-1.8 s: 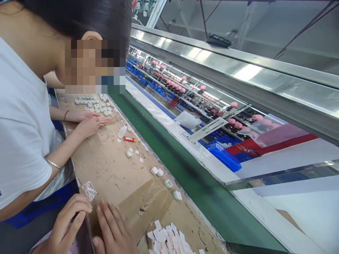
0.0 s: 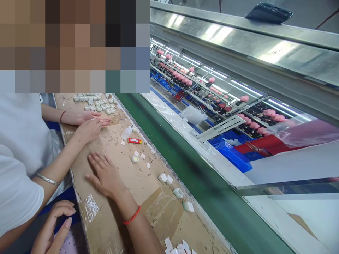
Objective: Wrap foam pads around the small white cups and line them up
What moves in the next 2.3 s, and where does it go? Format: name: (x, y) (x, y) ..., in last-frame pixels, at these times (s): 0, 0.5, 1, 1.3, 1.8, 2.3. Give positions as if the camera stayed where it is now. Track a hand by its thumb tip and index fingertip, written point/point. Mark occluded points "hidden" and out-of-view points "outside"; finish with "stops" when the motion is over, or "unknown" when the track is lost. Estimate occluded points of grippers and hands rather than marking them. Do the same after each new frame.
right hand: (84, 175)/(88, 156) (77, 160)/(86, 143) (90, 176)/(94, 158) (91, 169)/(97, 153) (157, 236)/(146, 221) outside

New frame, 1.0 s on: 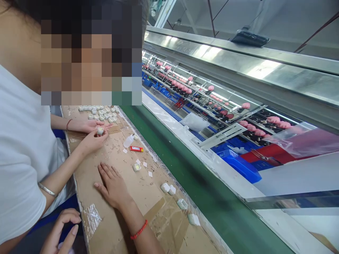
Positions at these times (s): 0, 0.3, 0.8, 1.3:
left hand: (73, 222)/(76, 217) (67, 230)/(73, 226) outside/(93, 250) outside
right hand: (93, 184)/(98, 166) (94, 178)/(100, 161) (161, 249)/(150, 233) outside

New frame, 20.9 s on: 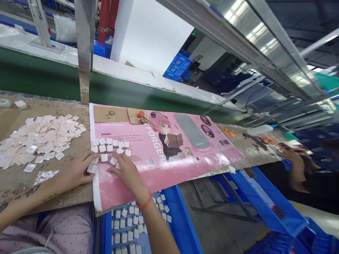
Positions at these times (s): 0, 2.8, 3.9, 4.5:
bunch of foam-wrapped white cups: (93, 166) (149, 228) hidden hidden
bunch of foam-wrapped white cups: (115, 163) (160, 235) (157, 232) hidden
left hand: (92, 171)/(101, 157) (152, 248)/(151, 236) unknown
right hand: (109, 170)/(112, 157) (154, 235)/(157, 226) (155, 230)/(157, 226) (149, 188)/(149, 179)

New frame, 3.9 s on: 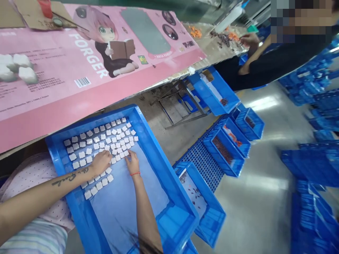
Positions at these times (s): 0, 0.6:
right hand: (124, 154)/(126, 150) (58, 111)/(53, 100)

